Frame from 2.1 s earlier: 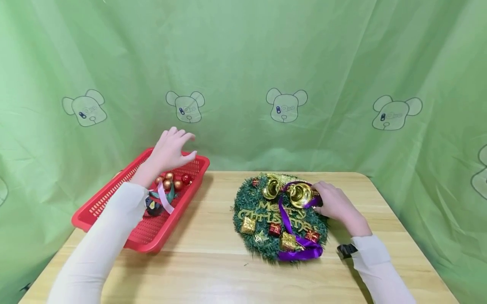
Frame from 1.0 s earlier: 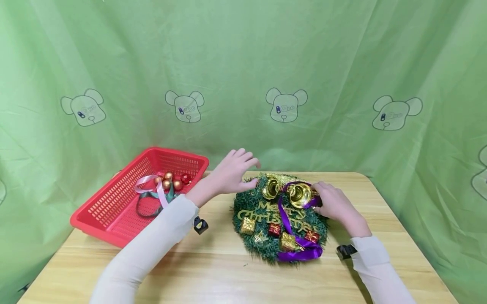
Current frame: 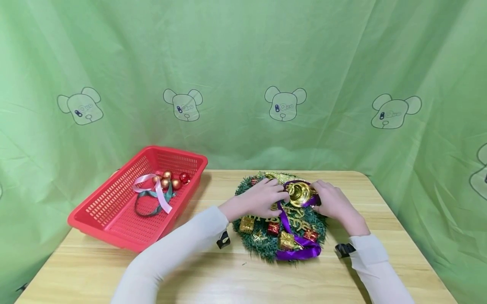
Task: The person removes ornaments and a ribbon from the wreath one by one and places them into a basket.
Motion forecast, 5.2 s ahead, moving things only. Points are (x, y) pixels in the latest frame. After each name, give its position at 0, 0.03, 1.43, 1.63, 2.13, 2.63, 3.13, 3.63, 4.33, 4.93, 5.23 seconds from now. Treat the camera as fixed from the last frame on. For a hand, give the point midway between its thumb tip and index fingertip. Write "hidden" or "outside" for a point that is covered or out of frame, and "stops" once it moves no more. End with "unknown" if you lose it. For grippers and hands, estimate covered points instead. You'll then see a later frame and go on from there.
purple satin ribbon: (285, 220) (285, 220) (289, 219) (288, 214) (278, 212) (269, 207) (262, 205) (259, 200) (251, 199) (245, 198) (243, 196)
left hand: (295, 207) (295, 207) (290, 209) (287, 207) (275, 203) (265, 197) (258, 192) (253, 188) (241, 186) (233, 183) (230, 181)

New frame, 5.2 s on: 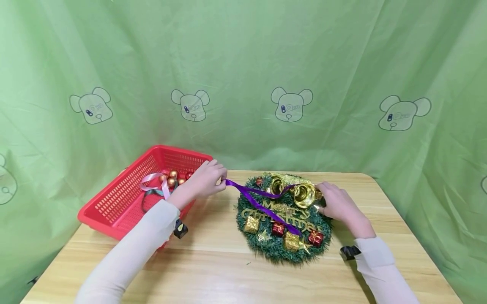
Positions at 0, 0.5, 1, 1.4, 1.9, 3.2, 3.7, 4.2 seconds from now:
purple satin ribbon: (248, 196) (244, 195) (243, 193) (242, 189) (237, 186) (233, 181) (224, 175) (219, 167)
left hand: (235, 181) (229, 180) (229, 176) (227, 171) (225, 167) (214, 153) (207, 144) (198, 136)

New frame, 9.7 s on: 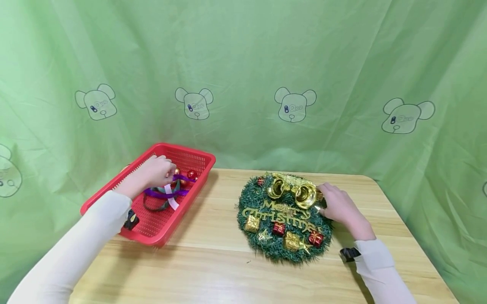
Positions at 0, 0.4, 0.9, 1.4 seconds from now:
left hand: (182, 177) (188, 177) (194, 184) (195, 181)

